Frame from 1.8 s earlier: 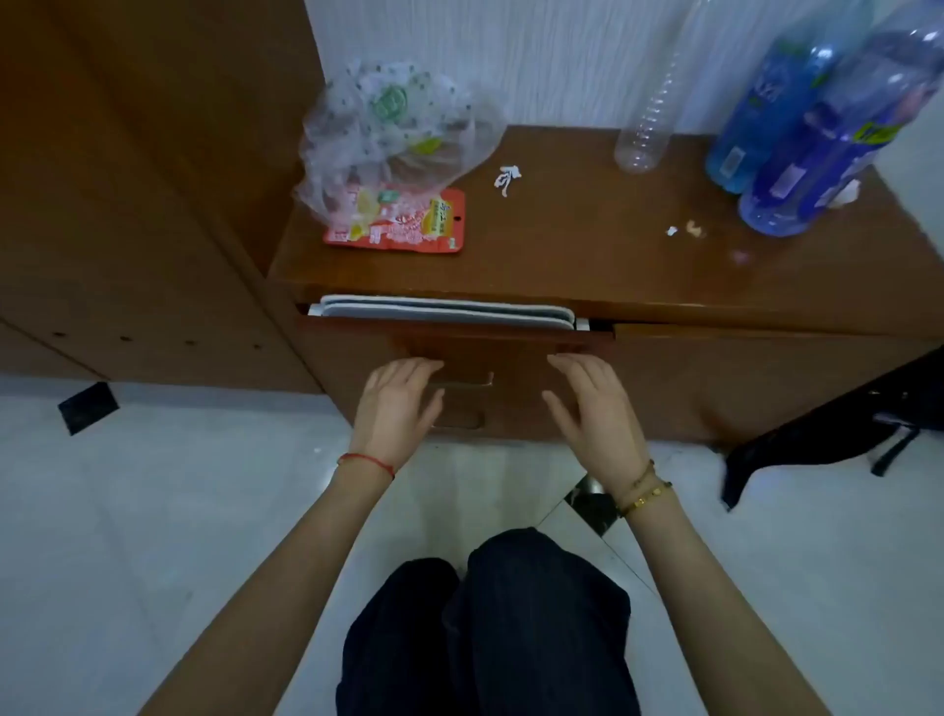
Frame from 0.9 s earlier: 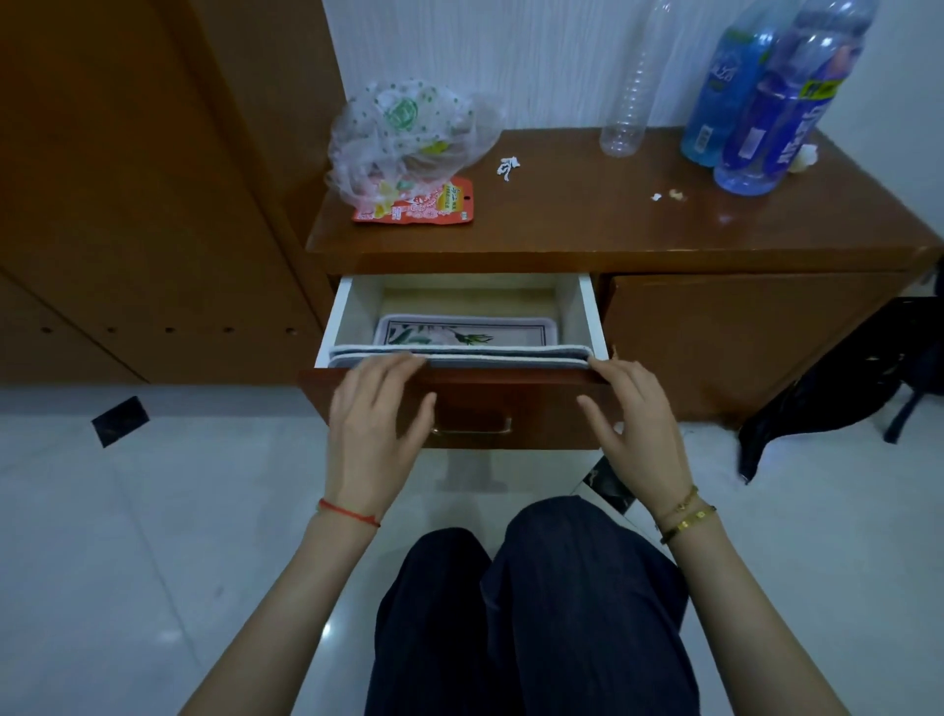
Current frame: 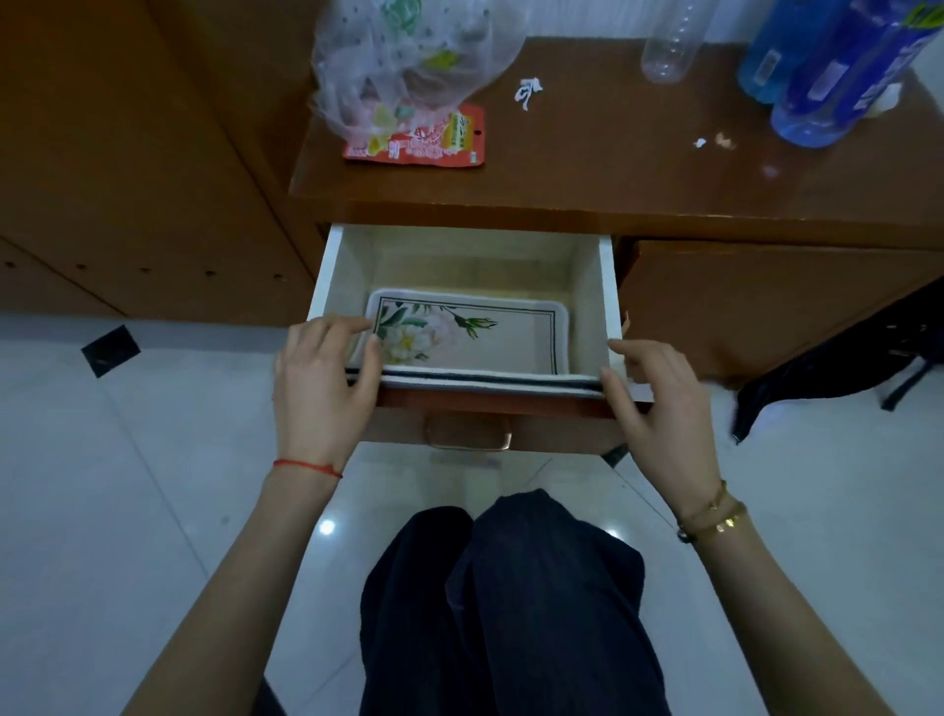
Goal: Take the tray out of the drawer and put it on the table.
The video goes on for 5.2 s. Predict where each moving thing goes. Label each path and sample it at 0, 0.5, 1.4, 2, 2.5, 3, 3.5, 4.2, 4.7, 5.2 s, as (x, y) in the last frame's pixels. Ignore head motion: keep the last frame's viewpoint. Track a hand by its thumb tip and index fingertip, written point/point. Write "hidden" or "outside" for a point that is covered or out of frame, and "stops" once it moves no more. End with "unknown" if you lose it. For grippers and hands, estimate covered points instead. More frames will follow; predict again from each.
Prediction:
wooden drawer with white interior: (469, 332) (474, 263) stops
white floral "Beautiful" tray: (469, 345) (470, 318) (465, 327) (468, 368) (496, 312) hidden hidden hidden hidden hidden
left hand: (368, 339)/(370, 326) (356, 346)/(342, 337) (343, 370)/(306, 351) (339, 478)/(312, 427) (319, 465)/(314, 344) unknown
right hand: (608, 369)/(612, 347) (595, 348)/(604, 339) (603, 410)/(620, 390) (620, 437)/(631, 409) (698, 409)/(698, 332) unknown

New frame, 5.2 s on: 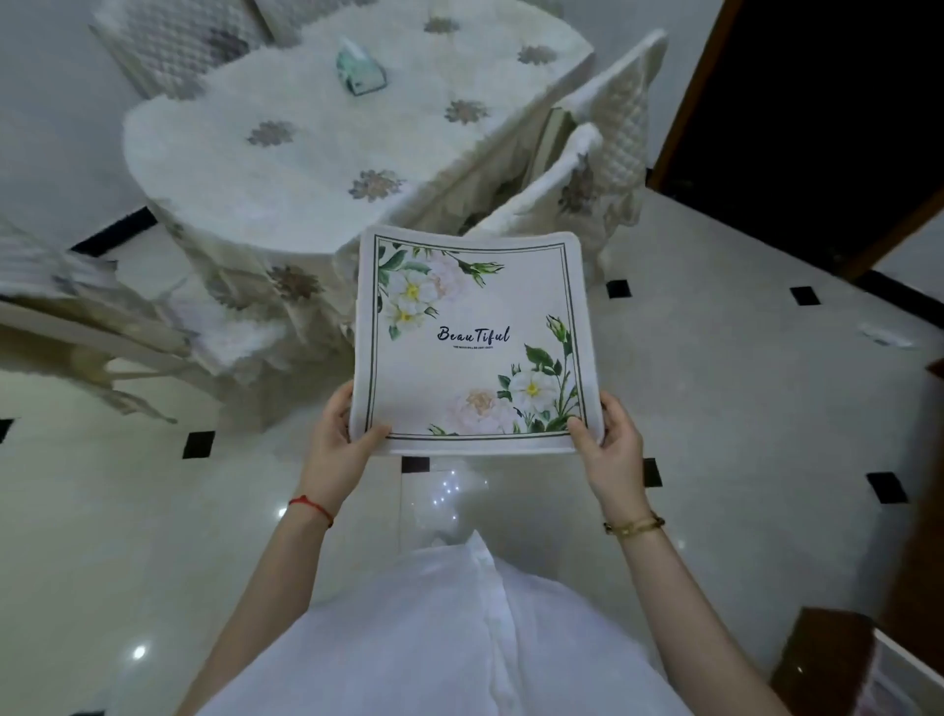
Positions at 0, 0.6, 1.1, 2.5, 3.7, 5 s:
white floral "Beautiful" tray: (474, 340) (374, 198) (378, 116) (370, 132) (372, 136) (373, 149)
left hand: (386, 429)/(377, 384) (326, 283)/(302, 249) (359, 188)/(335, 155) (368, 172)/(344, 165) (332, 129)/(313, 120) (346, 131)/(323, 122)
right hand: (566, 423)/(575, 391) (466, 232)/(465, 206) (461, 128)/(456, 113) (431, 124)/(426, 120) (368, 111)/(359, 95) (351, 129)/(336, 115)

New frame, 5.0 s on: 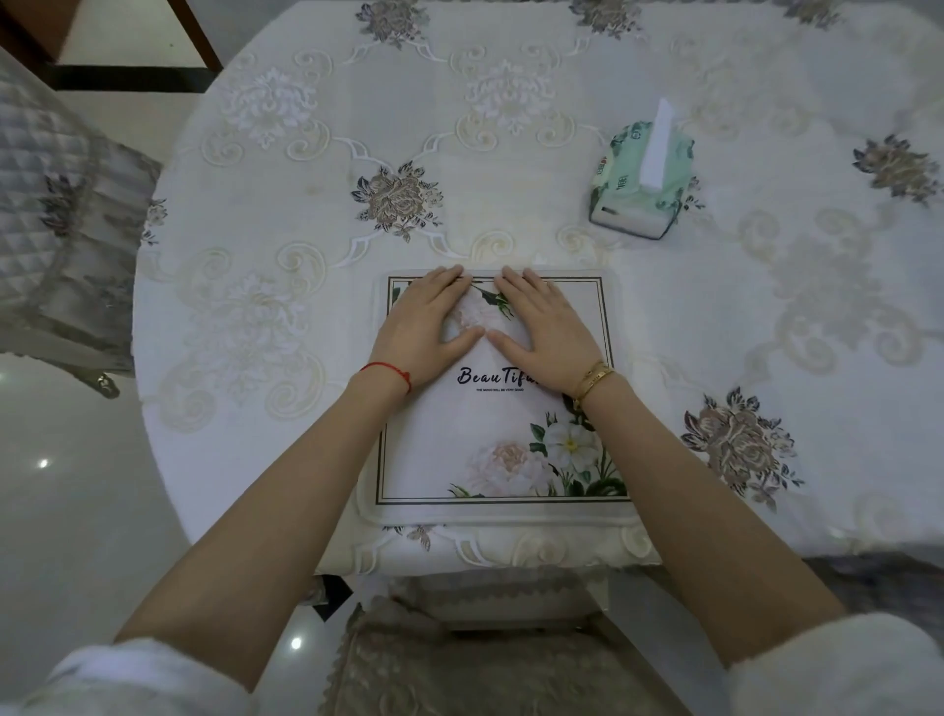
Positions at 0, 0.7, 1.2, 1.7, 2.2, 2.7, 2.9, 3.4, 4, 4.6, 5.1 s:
left hand: (480, 326)/(466, 273) (457, 382)/(433, 322) (435, 431)/(413, 367) (414, 507)/(387, 439) (463, 511)/(417, 439) (437, 428)/(408, 364) (455, 347)/(432, 290) (448, 324)/(422, 268) (450, 369)/(429, 313) (475, 478)/(449, 407) (420, 511)/(390, 441)
right hand: (491, 329)/(500, 275) (500, 385)/(524, 324) (560, 441)/(592, 376) (592, 506)/(616, 444) (516, 511)/(551, 447) (541, 409)/(567, 348) (505, 336)/(523, 280) (525, 336)/(552, 276) (522, 365)/(531, 313) (500, 483)/(518, 419) (566, 520)/(596, 452)

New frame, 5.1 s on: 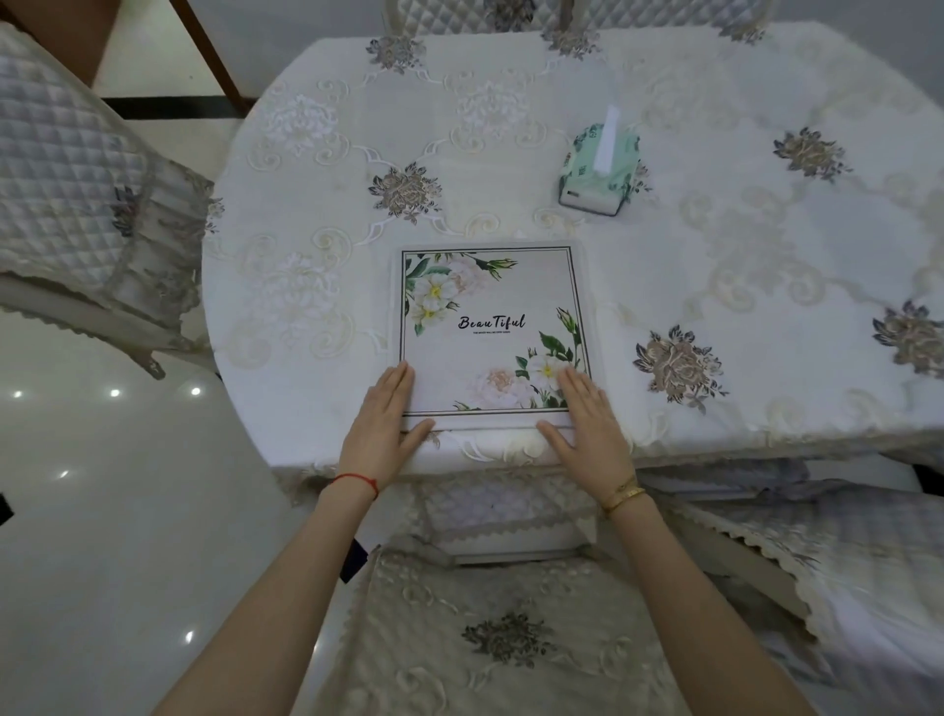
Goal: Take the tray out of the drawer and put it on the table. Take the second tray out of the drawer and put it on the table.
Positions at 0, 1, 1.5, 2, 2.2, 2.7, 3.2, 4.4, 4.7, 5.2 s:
left hand: (430, 418)/(406, 367) (416, 559)/(417, 517) (409, 664)/(431, 624) outside outside unknown
right hand: (541, 420)/(563, 370) (691, 607)/(701, 557) outside outside outside unknown

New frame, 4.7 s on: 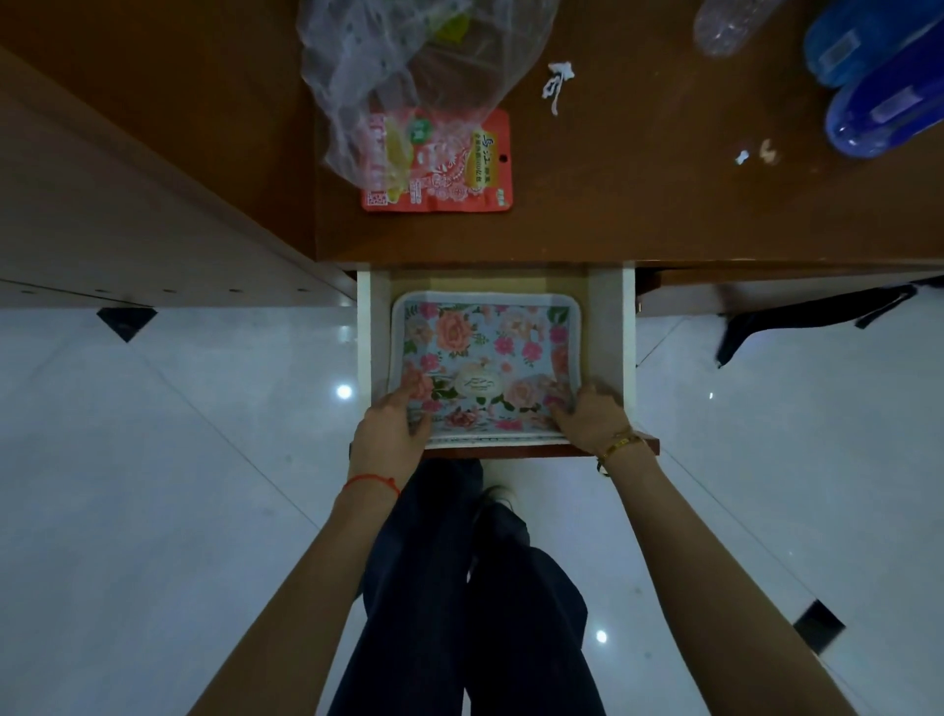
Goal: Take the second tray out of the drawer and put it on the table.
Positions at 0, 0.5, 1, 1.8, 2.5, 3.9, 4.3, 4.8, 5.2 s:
blue tray with pink roses: (484, 372) (486, 376) (498, 391) (531, 477) (722, 688) hidden hidden hidden hidden
left hand: (428, 411)/(418, 378) (423, 420)/(417, 392) (417, 442)/(407, 416) (424, 547)/(402, 495) outside/(439, 686) unknown
right hand: (551, 406)/(581, 394) (579, 416)/(597, 392) (588, 437)/(602, 400) (639, 559)/(666, 494) outside unknown

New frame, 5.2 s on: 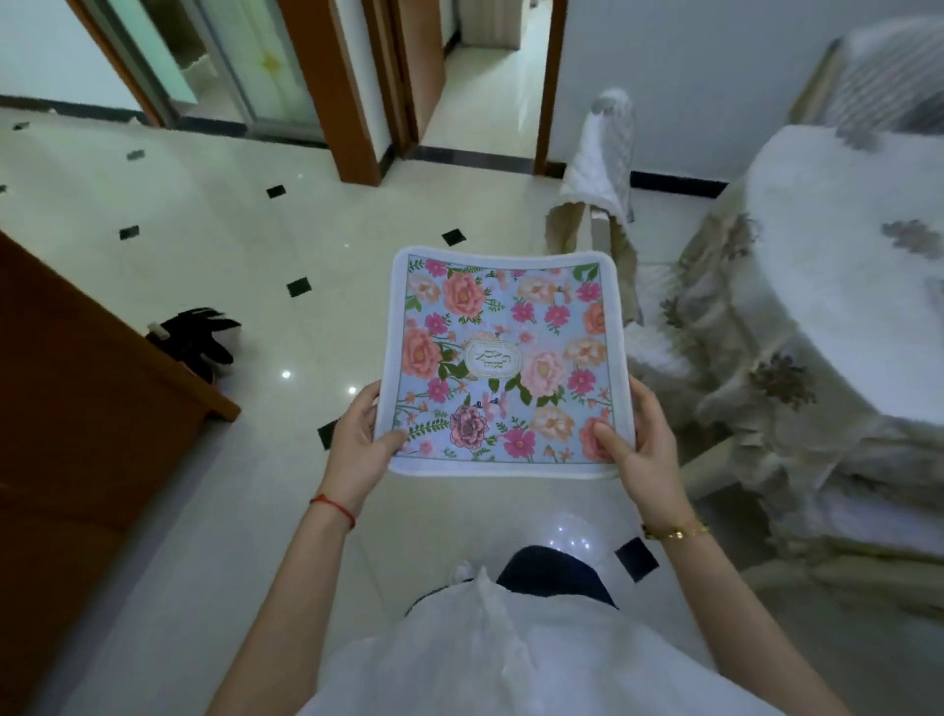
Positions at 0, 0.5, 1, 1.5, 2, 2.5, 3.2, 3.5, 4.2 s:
blue tray with pink roses: (501, 362) (645, 266) (776, 208) (830, 200) (825, 219) (817, 229) (817, 226) (814, 233) (814, 233)
left hand: (404, 438)/(399, 384) (549, 280)/(565, 241) (688, 199)/(710, 171) (761, 170)/(789, 156) (779, 174)/(809, 166) (777, 178)/(801, 168) (871, 195)/(903, 194) (868, 206)/(900, 204) (840, 200)/(877, 191)
right hand: (592, 424)/(614, 380) (703, 327)/(743, 306) (809, 261)/(856, 251) (834, 232)/(878, 235) (806, 232)/(845, 243) (795, 240)/(831, 253) (873, 214)/(915, 218) (870, 219)/(912, 224) (862, 222)/(904, 227)

